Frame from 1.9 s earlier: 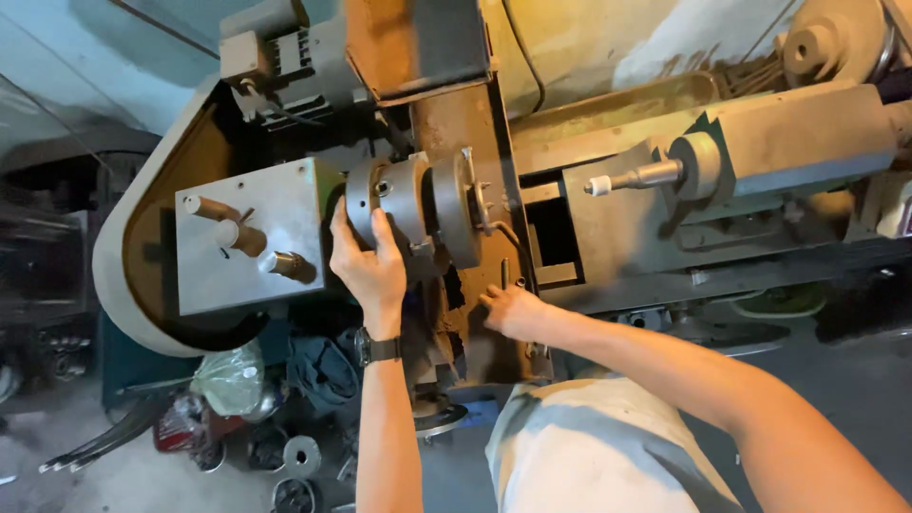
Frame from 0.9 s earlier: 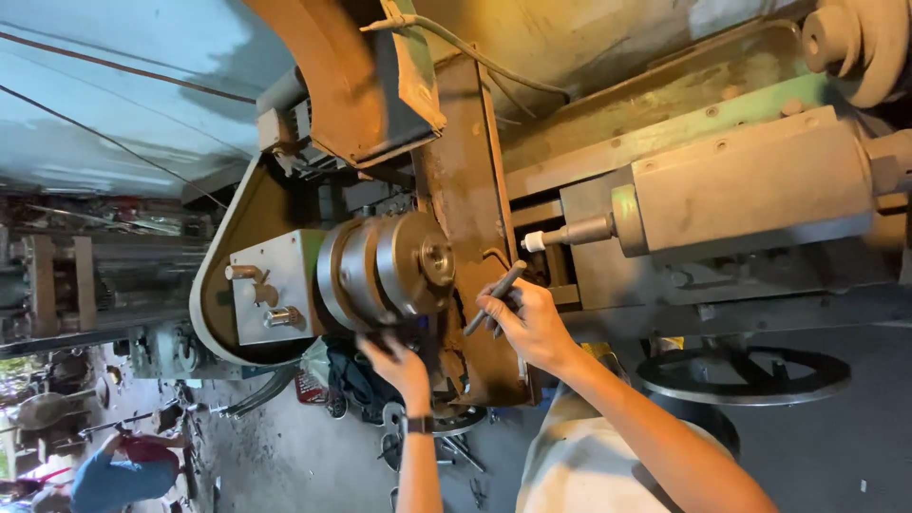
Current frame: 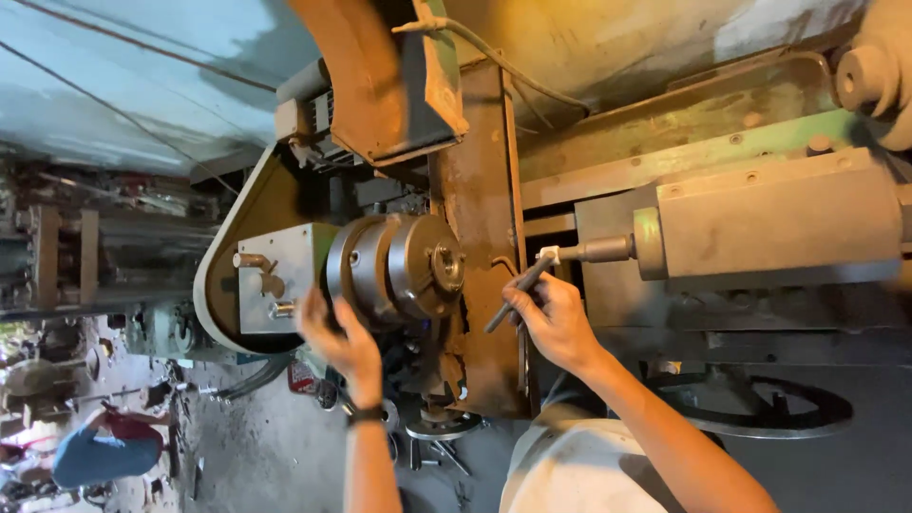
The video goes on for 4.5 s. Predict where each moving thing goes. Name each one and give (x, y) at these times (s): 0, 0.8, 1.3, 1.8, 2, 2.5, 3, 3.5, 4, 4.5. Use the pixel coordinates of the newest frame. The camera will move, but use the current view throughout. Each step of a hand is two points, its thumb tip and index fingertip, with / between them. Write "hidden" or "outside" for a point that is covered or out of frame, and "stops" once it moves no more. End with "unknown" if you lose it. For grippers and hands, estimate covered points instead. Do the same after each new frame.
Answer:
straight metal rod: (519, 294) (452, 128) (484, 143) (501, 156) (501, 160) (501, 174) (503, 164) (474, 158) (408, 167) (409, 167)
left hand: (346, 287)/(319, 283) (350, 224)/(333, 226) (344, 256)/(332, 251) (381, 333)/(375, 334) (318, 275)/(328, 272) (354, 207)/(343, 217) (408, 340)/(383, 338) (357, 221)/(347, 217) (354, 218)/(346, 226) (353, 218)/(344, 226)
right hand: (507, 288)/(507, 299) (433, 142)/(440, 151) (465, 137)/(468, 161) (485, 150)/(486, 172) (484, 154)/(485, 176) (485, 167)/(488, 188) (488, 163)/(490, 177) (464, 148)/(469, 173) (404, 183)/(423, 197) (404, 175)/(420, 188)

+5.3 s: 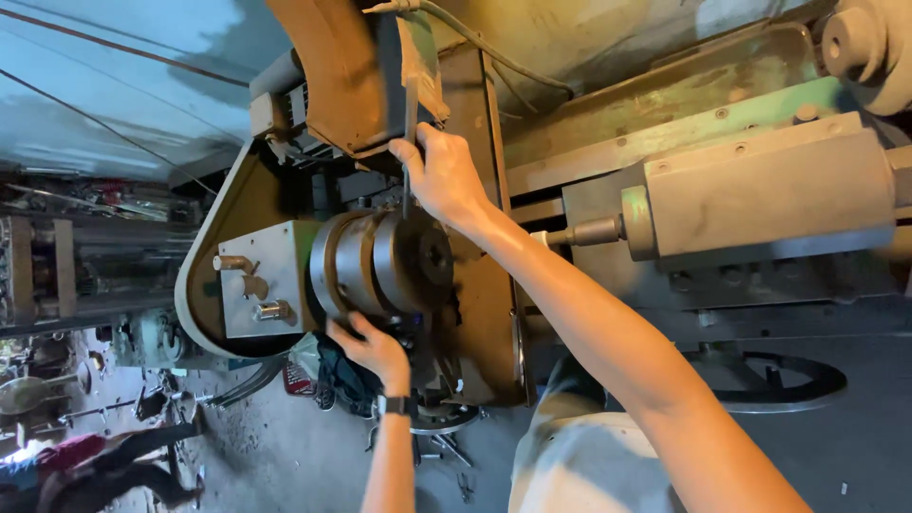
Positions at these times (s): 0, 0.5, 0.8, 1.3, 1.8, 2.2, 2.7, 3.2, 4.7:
round metal lathe chuck: (380, 264) (386, 269) (386, 270) (391, 265) (381, 261) (381, 271) (407, 237) (401, 246) (408, 250)
straight metal rod: (409, 147) (423, 143) (416, 146) (396, 155) (489, 302) (489, 327) (476, 320) (495, 307) (476, 349)
left hand: (355, 314)/(332, 314) (327, 263)/(303, 255) (345, 217)/(333, 224) (340, 216)/(331, 226) (375, 317)/(350, 318) (323, 248)/(310, 241) (357, 196)/(353, 198) (354, 205)/(352, 207) (355, 209)/(350, 203)
right hand: (394, 140)/(417, 159) (403, 138)/(431, 160) (399, 142)/(426, 168) (386, 165)/(408, 177) (484, 291)/(479, 296) (489, 311)/(485, 313) (506, 338)/(495, 336) (526, 308)/(526, 300) (489, 249)/(497, 237)

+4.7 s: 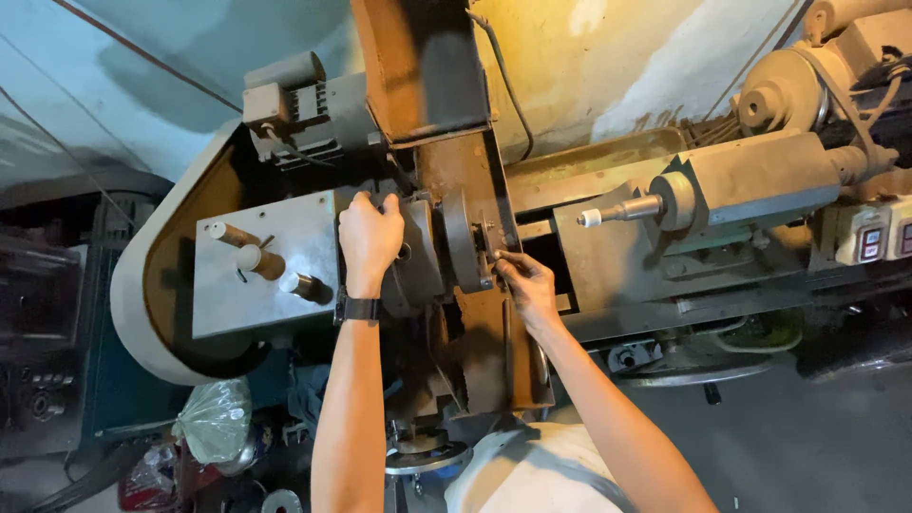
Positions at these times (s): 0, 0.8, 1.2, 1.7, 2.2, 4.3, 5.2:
grinding spindle carriage with motor: (758, 181) (758, 181) (758, 181) (758, 181) (758, 181) hidden (599, 206)
large spoked handwheel: (694, 370) (694, 370) (694, 370) (694, 370) (694, 370) hidden (660, 356)
left hand: (387, 196)/(364, 198) (391, 221)/(363, 210) (390, 244)/(360, 228) (398, 276)/(363, 255) (388, 244)/(355, 227) (648, 394)/(630, 384) (662, 404)/(645, 381)

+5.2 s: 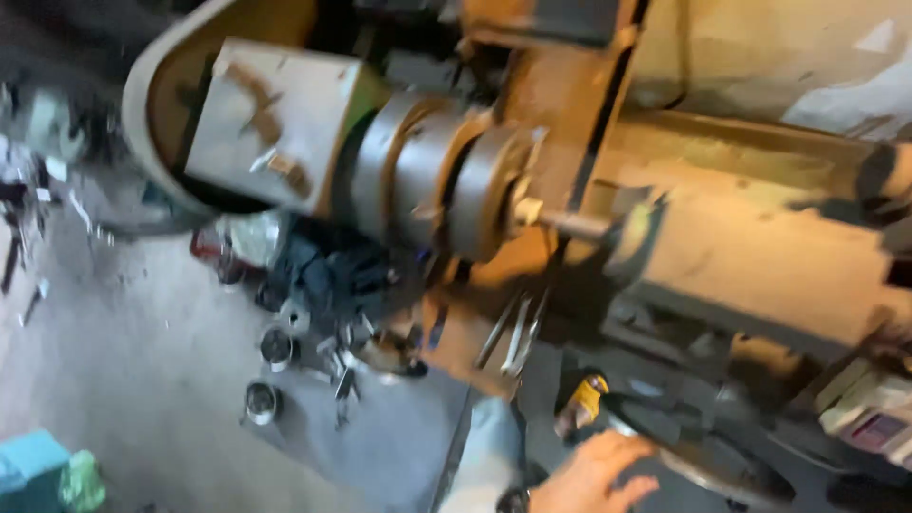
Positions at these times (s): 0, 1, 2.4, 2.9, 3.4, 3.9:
small metal handwheel: (388, 356) (411, 347) (406, 339) (395, 335) (421, 348) (407, 361)
left hand: (646, 484)/(648, 450) (396, 329)/(394, 328) (402, 350)/(412, 363) (426, 366)/(435, 378) (435, 362)/(433, 358) (412, 365)/(412, 372)
right hand: (730, 498)/(719, 484) (479, 359)/(481, 354) (420, 325)/(463, 340) (466, 366)/(476, 356) (456, 378)/(455, 371) (482, 376)/(481, 368)

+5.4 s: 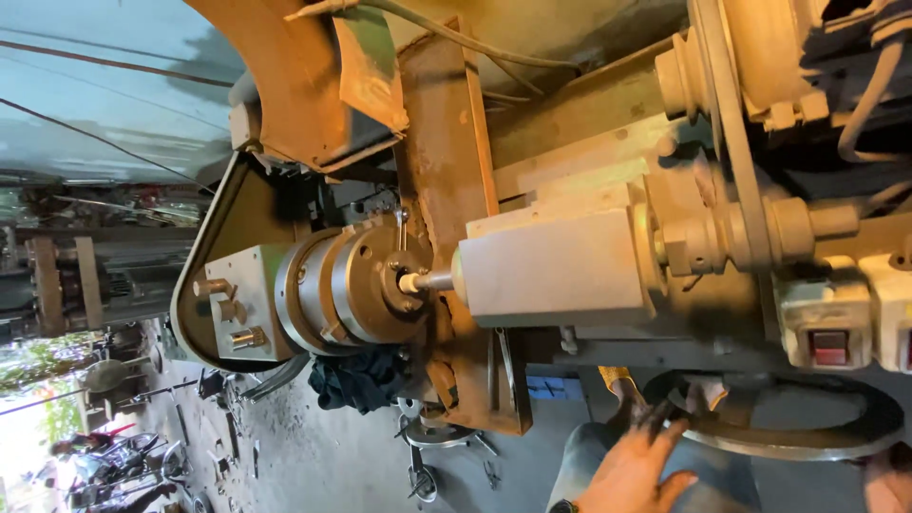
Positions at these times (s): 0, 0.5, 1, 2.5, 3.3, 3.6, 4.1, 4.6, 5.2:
round metal lathe chuck: (351, 289) (351, 289) (351, 289) (351, 289) (351, 289) (351, 289) (351, 289) (351, 289) (427, 215)
grinding spindle carriage with motor: hidden hidden (568, 260) (568, 260) (641, 198) (548, 252) (540, 270) (602, 239) (609, 224)
large spoked handwheel: hidden hidden (780, 411) (780, 411) (817, 391) (791, 399) (785, 406) (811, 393) (749, 464)
small metal handwheel: (436, 432) (436, 432) (436, 432) (455, 411) (450, 417) stops
left hand: (691, 479)/(682, 421) (716, 480)/(704, 424) (626, 495)/(626, 460) (511, 430)/(512, 428) (532, 475)/(515, 444) (545, 469)/(533, 435) (567, 475)/(554, 442) (469, 425)/(472, 414) (359, 168)/(358, 179)

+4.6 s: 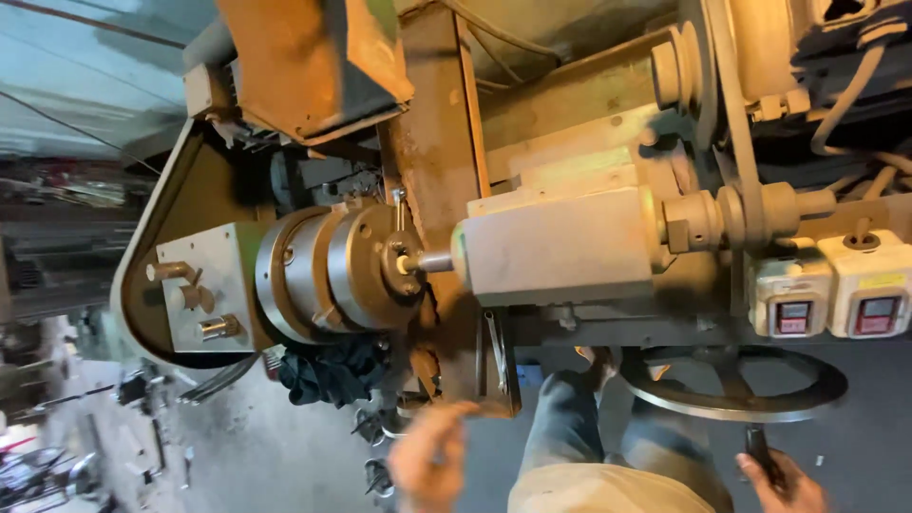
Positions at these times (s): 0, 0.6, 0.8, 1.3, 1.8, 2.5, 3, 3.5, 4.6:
round metal lathe chuck: (338, 268) (401, 222) (336, 271) (329, 290) (288, 321) stops
grinding spindle carriage with motor: (559, 245) (604, 232) stops
large spoked handwheel: (734, 382) (707, 442) stops
small metal handwheel: (420, 419) (420, 419) (420, 419) (420, 419) (420, 419) (417, 424) (428, 421) (429, 419) (450, 402)
left hand: (461, 424)/(465, 412) (341, 166)/(335, 177) (295, 247)/(275, 237) (315, 237)/(292, 224) (372, 434)/(355, 431) (405, 412)/(390, 415) (407, 407)/(398, 412) (407, 408)/(396, 411) (405, 385)/(413, 384)
right hand: (744, 467)/(756, 460) (467, 322)/(456, 320) (478, 271)/(467, 268) (490, 272)/(479, 269) (502, 377)/(484, 370) (521, 392)/(508, 389) (505, 399)/(496, 395) (512, 400)/(502, 394) (474, 361)/(479, 363)

